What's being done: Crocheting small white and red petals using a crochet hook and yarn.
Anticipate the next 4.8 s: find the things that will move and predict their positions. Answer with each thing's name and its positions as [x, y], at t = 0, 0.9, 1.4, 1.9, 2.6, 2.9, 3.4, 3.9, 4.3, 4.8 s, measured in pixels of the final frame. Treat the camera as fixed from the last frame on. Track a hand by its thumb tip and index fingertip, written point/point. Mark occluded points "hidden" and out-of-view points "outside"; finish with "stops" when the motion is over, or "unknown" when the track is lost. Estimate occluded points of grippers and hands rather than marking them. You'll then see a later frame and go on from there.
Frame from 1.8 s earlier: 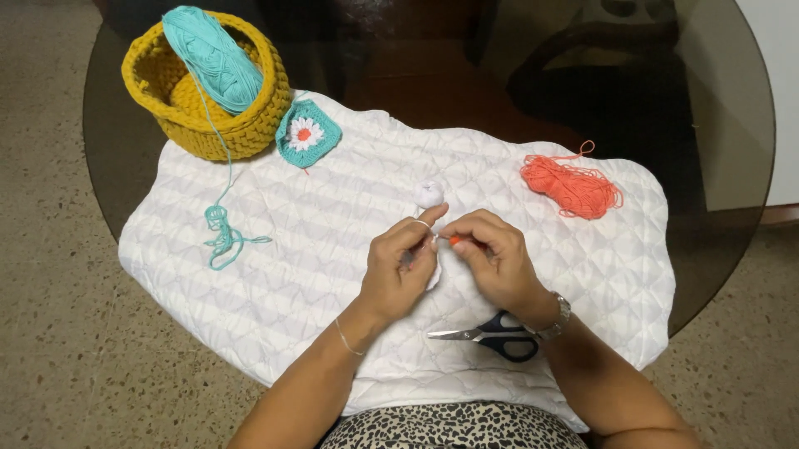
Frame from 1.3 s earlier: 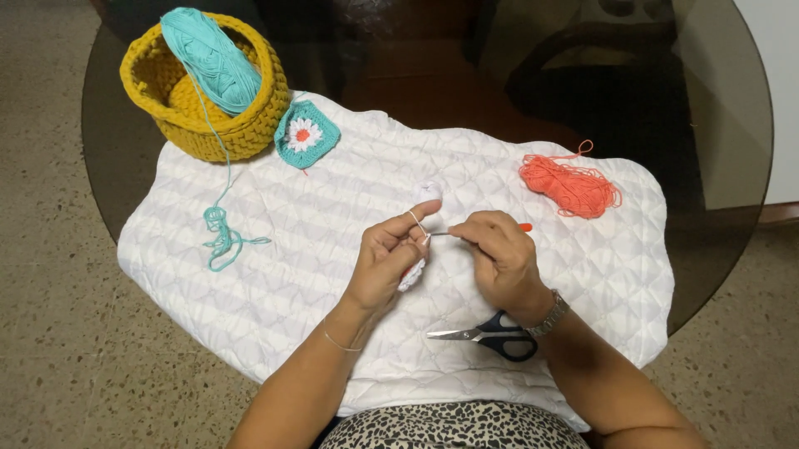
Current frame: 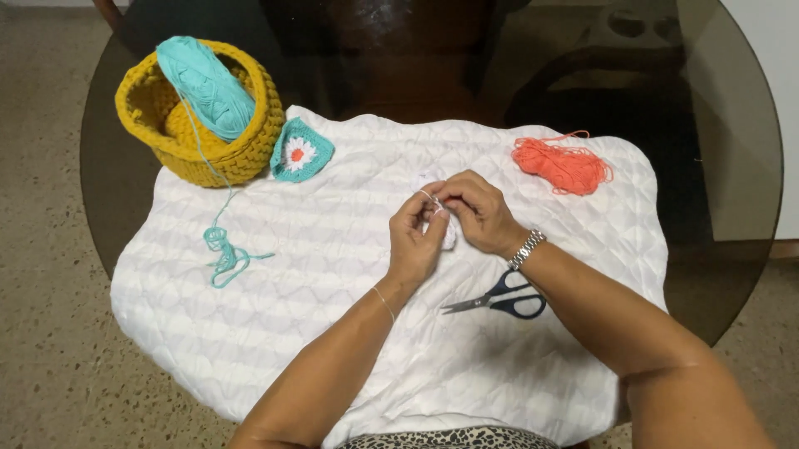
orange-handled crochet hook: [447, 206] [457, 206] [466, 206] [470, 242] [462, 241] [467, 247] [450, 230] [476, 233] [475, 234] [494, 231]
white and red crochet flower in progress: [446, 228] [441, 219] [439, 232] [439, 263] [438, 258] [432, 255] [441, 247] [444, 247] [440, 249] [434, 245]
left hand: [448, 213]/[444, 182] [451, 220]/[431, 176] [450, 232]/[437, 174] [451, 259]/[430, 195] [453, 255]/[434, 196] [448, 250]/[425, 191] [441, 238]/[443, 198] [444, 246]/[430, 198] [440, 243]/[422, 194] [435, 235]/[412, 186]
right hand: [444, 198]/[436, 197] [457, 202]/[452, 199] [463, 205]/[452, 189] [469, 241]/[464, 229] [460, 241]/[457, 224] [463, 239]/[458, 221] [463, 233]/[449, 224] [463, 233]/[474, 217] [460, 241]/[455, 223] [472, 239]/[448, 233]

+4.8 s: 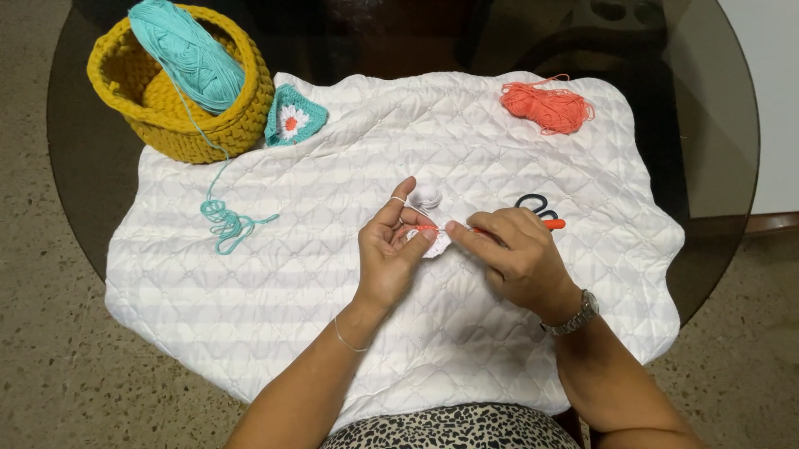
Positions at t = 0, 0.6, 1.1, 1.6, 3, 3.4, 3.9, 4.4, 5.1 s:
orange-handled crochet hook: [497, 228] [456, 247] [476, 236] [468, 243] [497, 225] [497, 227] [465, 247] [498, 239] [494, 245]
left hand: [434, 230]/[409, 176] [432, 231]/[410, 185] [432, 228]/[422, 183] [444, 241]/[442, 203] [435, 240]/[440, 200] [435, 240]/[443, 204] [436, 239]/[442, 200] [431, 233]/[427, 185] [428, 235]/[433, 192]
right hand: [474, 236]/[448, 229] [450, 243]/[444, 224] [476, 234]/[444, 225] [464, 237]/[443, 228] [488, 230]/[450, 233] [488, 231]/[450, 235] [464, 246]/[448, 231] [484, 233]/[445, 230] [488, 237]/[447, 243]

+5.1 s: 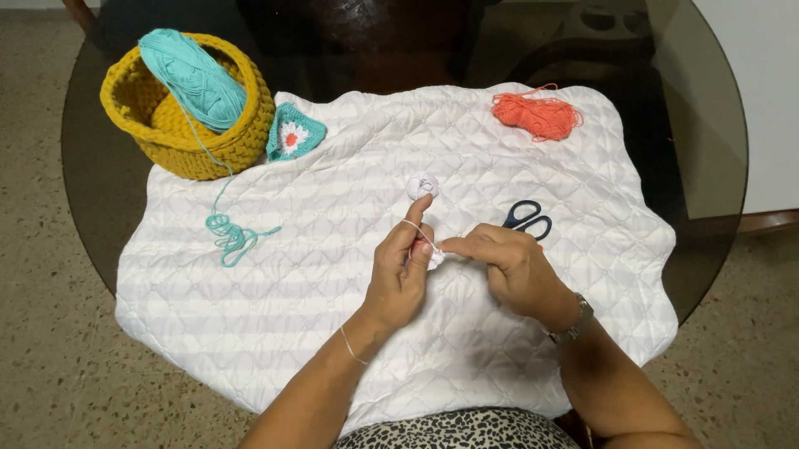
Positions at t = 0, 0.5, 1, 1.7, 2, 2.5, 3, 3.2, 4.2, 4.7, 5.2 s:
orange-handled crochet hook: [489, 249] [467, 247] [467, 252] [552, 254] [708, 226] [483, 249] [466, 268] [465, 262] [461, 265] [468, 263] [456, 258]
white and red crochet flower in progress: [428, 256] [425, 252] [426, 254] [609, 282] [790, 262] [489, 281] [459, 308] [444, 292] [457, 308] [452, 295] [439, 262]
left hand: [425, 241]/[428, 199] [428, 242]/[426, 196] [432, 243]/[426, 196] [299, 216]/[290, 192] [386, 246]/[371, 199] [390, 210]/[392, 204] [419, 340]/[378, 182] [443, 304]/[431, 244] [432, 359]/[403, 194] [465, 329]/[425, 281] [445, 255]/[437, 209]
right hand: [484, 241]/[444, 249] [474, 239]/[442, 234] [470, 243]/[445, 241] [607, 258]/[610, 247] [789, 262]/outside [489, 248]/[481, 239] [450, 279]/[441, 262] [441, 263]/[440, 248] [443, 275]/[442, 263] [449, 267]/[450, 259] [465, 250]/[448, 250]

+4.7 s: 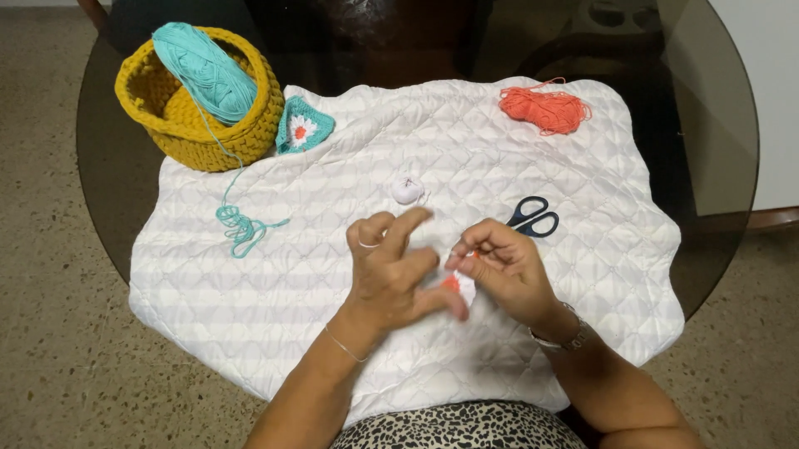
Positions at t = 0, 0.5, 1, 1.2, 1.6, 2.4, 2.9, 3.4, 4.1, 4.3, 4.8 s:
orange-handled crochet hook: [473, 256] [462, 252] [480, 232] [478, 249] [477, 240] [509, 242] [460, 248] [499, 237] [466, 245] [451, 230] [470, 244]
white and red crochet flower in progress: [457, 288] [444, 255] [452, 254] [450, 259] [448, 252] [438, 253] [443, 252] [432, 246] [444, 253] [437, 246] [433, 251]
left hand: [469, 321]/[430, 274] [451, 249]/[443, 201] [456, 253]/[442, 200] [453, 256]/[438, 199] [453, 249]/[436, 196] [442, 244]/[436, 201] [447, 246]/[419, 191] [436, 237]/[418, 190] [452, 246]/[417, 191] [438, 240]/[429, 200] [442, 242]/[443, 204]
right hand: [455, 260]/[455, 252] [470, 244]/[453, 244] [482, 231]/[467, 221] [476, 255]/[474, 236] [468, 251]/[467, 214] [496, 245]/[460, 244] [460, 255]/[451, 234] [497, 231]/[448, 232] [458, 246]/[449, 240] [481, 239]/[442, 229] [468, 244]/[449, 237]

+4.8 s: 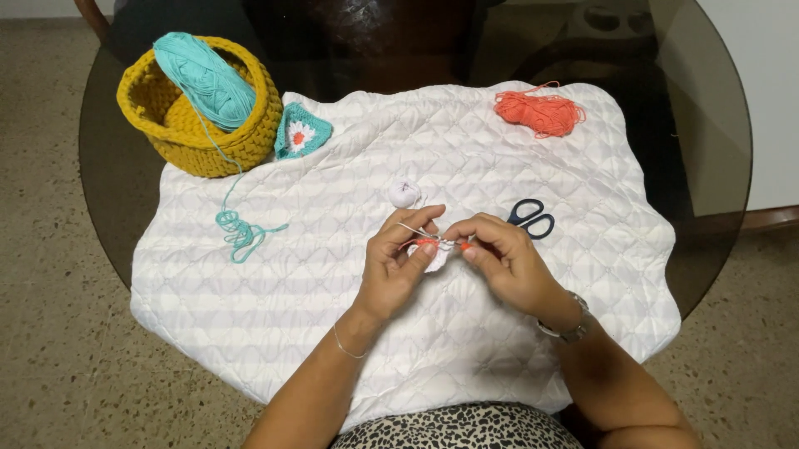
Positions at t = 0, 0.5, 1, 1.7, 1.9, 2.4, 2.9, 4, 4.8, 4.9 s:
orange-handled crochet hook: [466, 246] [448, 252] [496, 232] [462, 252] [466, 250] [476, 244] [488, 244] [477, 254] stops
white and red crochet flower in progress: [429, 253] [426, 254] [424, 253] [424, 257] [424, 258] [423, 257] [420, 258] [439, 274] [446, 256] [455, 268]
left hand: [438, 244]/[438, 207] [441, 246]/[423, 206] [434, 246]/[423, 199] [435, 249]/[439, 211] [436, 247]/[439, 211] [435, 250]/[433, 204] [429, 244]/[427, 202] [432, 245]/[376, 182] [431, 243]/[406, 187] [440, 251]/[423, 193]
right hand: [464, 245]/[444, 239] [444, 256]/[438, 237] [490, 238]/[449, 231] [460, 254]/[442, 243] [463, 249]/[443, 238] [476, 246]/[440, 240] [482, 244]/[446, 242] [450, 254]/[450, 239] [464, 244]/[455, 237] [460, 249]/[457, 231]

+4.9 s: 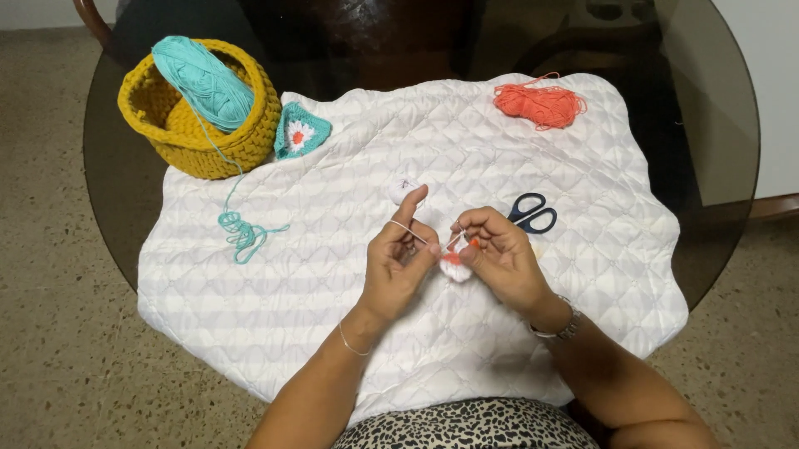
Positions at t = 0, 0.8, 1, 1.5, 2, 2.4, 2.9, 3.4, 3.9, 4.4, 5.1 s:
orange-handled crochet hook: [474, 243] [469, 232] [455, 265] [460, 240] [472, 233] [468, 250] [465, 244] [473, 239] [515, 227] [448, 235] [510, 232]
white and red crochet flower in progress: [454, 264] [480, 274] [468, 301] [462, 268] [464, 260] [445, 258] [443, 259] [439, 253] [436, 254] stops
left hand: [439, 248]/[420, 190] [415, 307]/[409, 178] [409, 293]/[401, 152] [453, 276]/[451, 240] [444, 253]/[449, 212] [446, 250]/[422, 196] [451, 256]/[435, 201] [444, 251]/[438, 215] [447, 249]/[443, 234] [440, 245]/[438, 233] [434, 243]/[430, 201]
right hand: [459, 245]/[456, 227] [472, 240]/[466, 223] [461, 271]/[453, 258] [467, 245]/[455, 235] [475, 236]/[467, 222] [456, 249]/[453, 225] [457, 250]/[454, 213] [466, 247]/[458, 223] [487, 243]/[455, 243] [471, 243]/[446, 238] [476, 236]/[442, 241]

